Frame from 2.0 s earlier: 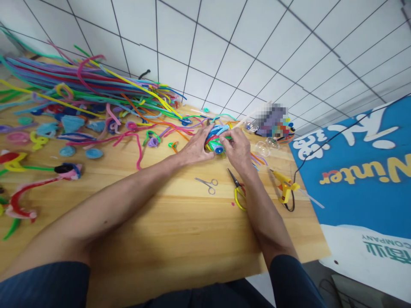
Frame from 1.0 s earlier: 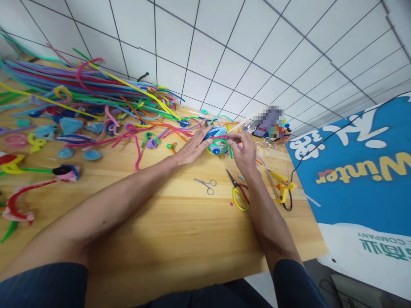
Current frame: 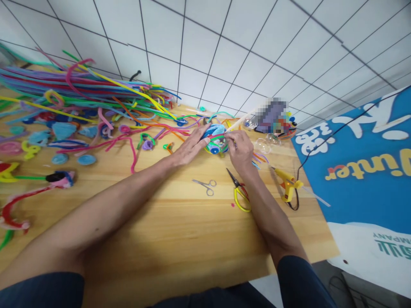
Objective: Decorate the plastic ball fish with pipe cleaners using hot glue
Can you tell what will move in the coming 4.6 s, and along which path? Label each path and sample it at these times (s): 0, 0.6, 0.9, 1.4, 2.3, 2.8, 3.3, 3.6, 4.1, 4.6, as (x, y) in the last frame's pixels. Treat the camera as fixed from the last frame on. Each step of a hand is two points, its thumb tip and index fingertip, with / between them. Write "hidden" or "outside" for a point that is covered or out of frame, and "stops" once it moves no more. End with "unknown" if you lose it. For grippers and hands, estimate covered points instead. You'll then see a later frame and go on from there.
right hand: (228, 138)/(222, 138) (229, 137)/(223, 137) (226, 139)/(222, 138) (220, 143)/(217, 137) (216, 146)/(213, 136) (216, 146)/(213, 135) (215, 147)/(211, 136) (222, 143)/(219, 140) (227, 138)/(227, 143) (227, 136)/(228, 143)

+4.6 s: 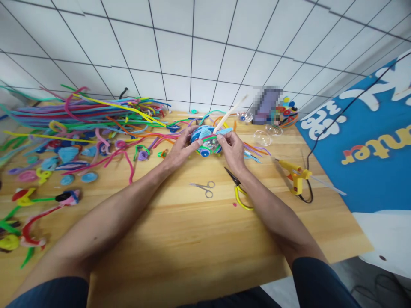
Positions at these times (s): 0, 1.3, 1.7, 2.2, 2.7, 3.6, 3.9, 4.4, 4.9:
left hand: (203, 142)/(201, 128) (204, 140)/(201, 128) (207, 141)/(199, 129) (200, 143)/(201, 128) (194, 145)/(200, 127) (206, 143)/(199, 124) (203, 140)/(196, 125) (196, 138)/(195, 130) (197, 136)/(196, 127)
right hand: (217, 134)/(221, 141) (214, 136)/(219, 140) (212, 136)/(216, 139) (212, 136)/(218, 139) (213, 135)/(218, 138) (208, 138)/(214, 139) (213, 136)/(214, 138) (211, 136)/(214, 141) (210, 137)/(213, 136)

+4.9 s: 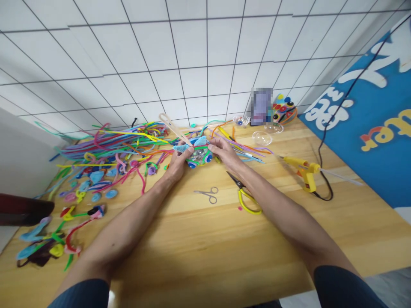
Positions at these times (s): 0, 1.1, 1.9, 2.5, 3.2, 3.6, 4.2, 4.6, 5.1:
yellow hot glue gun: (307, 167) (307, 167) (307, 167) (307, 167) (307, 167) (305, 167) (242, 143) (237, 149) (233, 151)
left hand: (193, 147)/(194, 139) (203, 174)/(204, 154) (202, 168)/(206, 154) (203, 168)/(205, 155) (204, 167)/(206, 153) (203, 167)/(206, 153) (202, 168)/(205, 152) (203, 168)/(204, 155) (203, 168)/(204, 156)
right hand: (206, 146)/(210, 144) (206, 148)/(210, 147) (208, 152)/(211, 150) (209, 153)/(212, 151) (263, 183)/(264, 181) (296, 176)/(304, 172) (236, 159)/(235, 156) (233, 161)/(232, 159) (231, 163)/(230, 162)

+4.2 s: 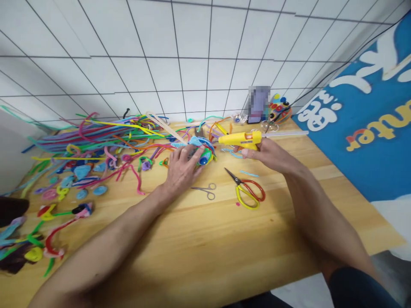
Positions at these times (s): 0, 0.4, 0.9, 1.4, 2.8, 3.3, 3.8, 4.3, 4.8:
yellow hot glue gun: (244, 139) (238, 145) (234, 147) stops
right hand: (237, 154)/(235, 152) (233, 157)/(231, 155) (230, 159)/(229, 158) (231, 158)/(235, 160) (232, 156)/(234, 158) (232, 156)/(232, 158) (231, 156)/(233, 160) stops

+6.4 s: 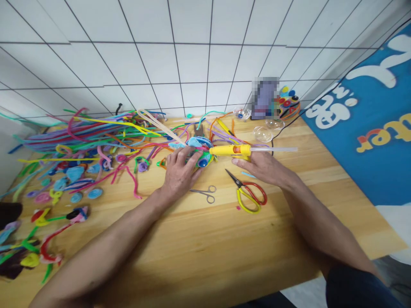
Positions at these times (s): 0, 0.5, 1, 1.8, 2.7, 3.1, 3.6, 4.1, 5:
yellow hot glue gun: (235, 151) (236, 151) (236, 151) (236, 151) (236, 151) (267, 142) (305, 160) stops
right hand: (234, 160)/(234, 161) (235, 160)/(238, 162) (235, 160)/(236, 161) (234, 160)/(233, 160) (234, 160)/(233, 158) (253, 155)/(248, 150) (295, 163)/(297, 160) (279, 181)/(281, 177) (206, 151)/(211, 150)

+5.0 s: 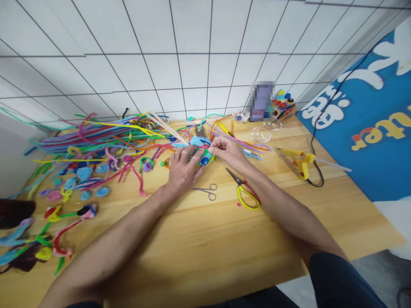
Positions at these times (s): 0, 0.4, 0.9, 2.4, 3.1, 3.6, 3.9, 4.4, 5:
right hand: (207, 150)/(212, 149) (207, 150)/(211, 149) (206, 149)/(211, 149) (208, 149)/(211, 143) (207, 150)/(211, 144) (207, 149)/(211, 144) (207, 150)/(211, 143) (223, 151)/(224, 149) (217, 193)/(215, 189)

